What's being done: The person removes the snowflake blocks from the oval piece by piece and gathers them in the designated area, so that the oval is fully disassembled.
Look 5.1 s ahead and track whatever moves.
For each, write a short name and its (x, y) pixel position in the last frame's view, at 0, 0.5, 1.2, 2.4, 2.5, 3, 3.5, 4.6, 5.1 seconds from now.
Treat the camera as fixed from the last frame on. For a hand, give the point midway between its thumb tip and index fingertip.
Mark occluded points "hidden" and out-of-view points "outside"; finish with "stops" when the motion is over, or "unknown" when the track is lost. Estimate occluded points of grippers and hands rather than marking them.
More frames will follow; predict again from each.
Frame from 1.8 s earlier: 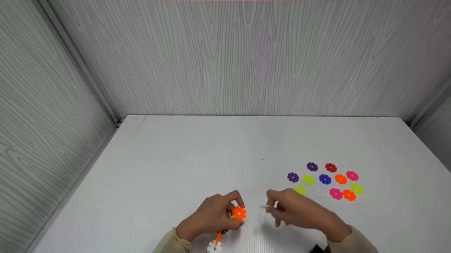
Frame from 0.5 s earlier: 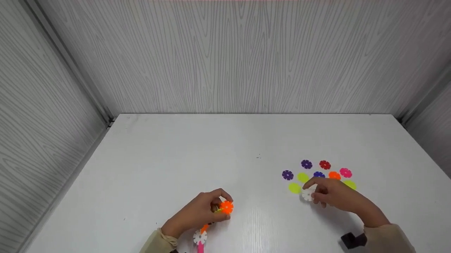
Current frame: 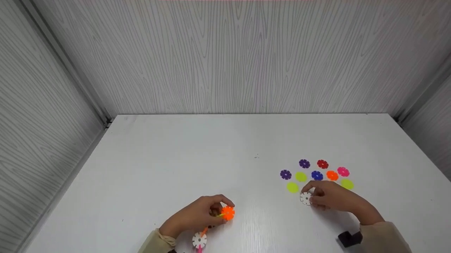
orange snowflake block: (228, 213) (228, 209) (234, 210) (236, 213) (236, 213) (238, 212) (240, 213) (282, 186) (300, 190)
yellow snowflake block: (221, 215) (221, 212) (224, 211) (227, 213) (227, 213) (228, 212) (229, 212) (212, 200) (213, 201)
brown snowflake block: hidden (213, 224) hidden (217, 210) (218, 211) (219, 210) (218, 210) (202, 199) (204, 200)
white snowflake block: (199, 240) (203, 240) (205, 231) (206, 231) (206, 231) (207, 230) hidden hidden hidden
pink snowflake block: (199, 249) (205, 249) (200, 239) (200, 239) (200, 240) (200, 237) (199, 237) (188, 227) (190, 228)
red snowflake block: hidden hidden (197, 247) (197, 248) (197, 249) (197, 247) (196, 246) (188, 239) (189, 239)
left hand: (227, 211) (227, 207) (230, 207) (226, 213) (227, 213) (227, 212) (228, 212) (211, 200) (213, 201)
right hand: (301, 194) (300, 190) (278, 198) (233, 211) (232, 211) (234, 212) (236, 212) (275, 185) (294, 185)

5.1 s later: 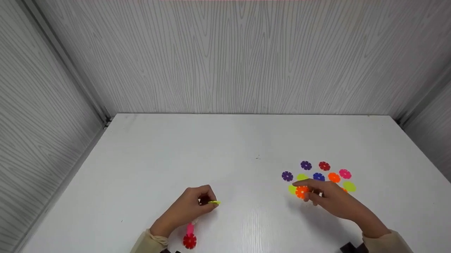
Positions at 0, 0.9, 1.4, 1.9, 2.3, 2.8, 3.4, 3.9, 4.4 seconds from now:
orange snowflake block: (302, 192) (328, 194) (323, 204) stops
yellow snowflake block: (214, 202) (213, 203) (215, 203) (215, 204) (216, 206) (217, 213) (219, 212) (233, 215) (237, 210)
brown snowflake block: (204, 201) (203, 201) (204, 201) (204, 203) (205, 204) (208, 211) (210, 211) (222, 212) (228, 208)
orange snowflake block: hidden hidden hidden hidden hidden hidden (205, 213) (216, 216) (221, 212)
pink snowflake block: (190, 229) (189, 229) (190, 230) (190, 231) (189, 231) (188, 234) (188, 232) (200, 235) hidden
red snowflake block: (190, 241) (189, 242) (189, 242) (188, 243) (187, 244) (184, 246) (186, 245) (196, 247) (203, 243)
left hand: (214, 202) (213, 203) (214, 203) (214, 204) (215, 206) (212, 211) (210, 210) (222, 213) (228, 207)
right hand: (296, 187) (321, 191) (318, 200) (315, 200) (314, 198) (311, 198) (304, 202) (286, 213) (264, 209)

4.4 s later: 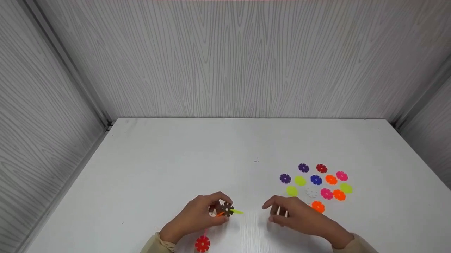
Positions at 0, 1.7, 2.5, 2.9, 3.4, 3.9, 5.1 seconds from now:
yellow snowflake block: (236, 212) (255, 212) (291, 192) (313, 193) (330, 198) (334, 207) hidden
brown snowflake block: (227, 209) hidden (215, 203) (214, 203) (212, 202) (211, 202) (215, 206)
orange snowflake block: (221, 214) hidden (209, 207) (208, 207) (206, 206) (205, 206) (209, 210)
red snowflake block: (202, 244) hidden (196, 239) (195, 239) (192, 238) (191, 237) (194, 242)
right hand: (262, 211) (256, 212) (288, 188) (308, 189) (324, 195) (328, 203) (304, 200)

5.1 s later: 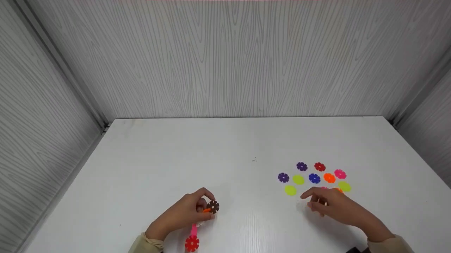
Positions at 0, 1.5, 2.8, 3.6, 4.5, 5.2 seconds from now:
brown snowflake block: (213, 207) (224, 208) (232, 211) (234, 211) (246, 214) (262, 220)
orange snowflake block: (206, 210) (217, 211) (223, 213) (225, 209) (234, 212) (249, 219)
white snowflake block: hidden (206, 209) (213, 212) (215, 209) (223, 213) (237, 218)
pink snowflake block: (194, 230) (198, 229) hidden (209, 213) (217, 216) (232, 221)
red snowflake block: (192, 243) (195, 237) (201, 236) hidden hidden hidden
left hand: (212, 205) (219, 208) (225, 211) (223, 209) (231, 209) (245, 215)
right hand: (302, 199) (231, 203) (227, 210) (229, 210) (240, 214) (253, 220)

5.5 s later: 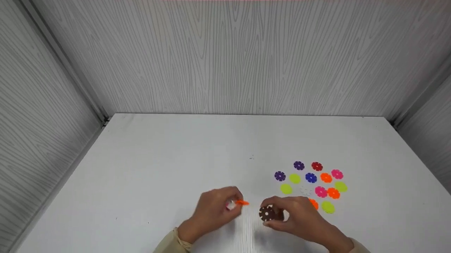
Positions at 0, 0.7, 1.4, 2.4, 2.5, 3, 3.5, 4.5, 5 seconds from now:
brown snowflake block: (266, 214) (288, 191) (281, 199) hidden hidden (281, 199) stops
orange snowflake block: (235, 209) (218, 196) (218, 201) (221, 204) (222, 205) (226, 209) (229, 209) (235, 212) (236, 213)
white snowflake block: (223, 210) (208, 198) (207, 202) (212, 206) (213, 206) (217, 210) (220, 211) (225, 211) (226, 212)
pink snowflake block: (218, 213) (203, 201) (203, 205) (206, 209) (207, 210) (211, 214) (213, 216) (218, 215) (217, 216)
right hand: (262, 212) (282, 190) (275, 198) (256, 196) (251, 196) (231, 206) (229, 209) (238, 216) (239, 217)

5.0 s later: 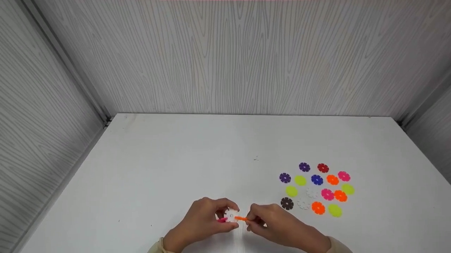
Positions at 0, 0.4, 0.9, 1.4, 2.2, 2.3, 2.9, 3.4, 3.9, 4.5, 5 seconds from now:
orange snowflake block: (242, 219) (282, 196) (289, 182) (289, 181) (278, 184) (277, 185) (274, 189) stops
white snowflake block: (231, 216) (223, 212) (213, 207) (213, 208) (213, 209) (213, 209) (213, 208) (216, 211) (222, 213) (225, 214) (226, 214)
pink snowflake block: (222, 220) (213, 216) (203, 211) (203, 212) (204, 213) (203, 213) (204, 213) (207, 216) (210, 216) (213, 218) (214, 219)
right hand: (244, 221) (277, 200) (290, 183) (288, 178) (278, 179) (277, 180) (274, 178) (256, 189) (239, 202) (231, 213) (229, 216)

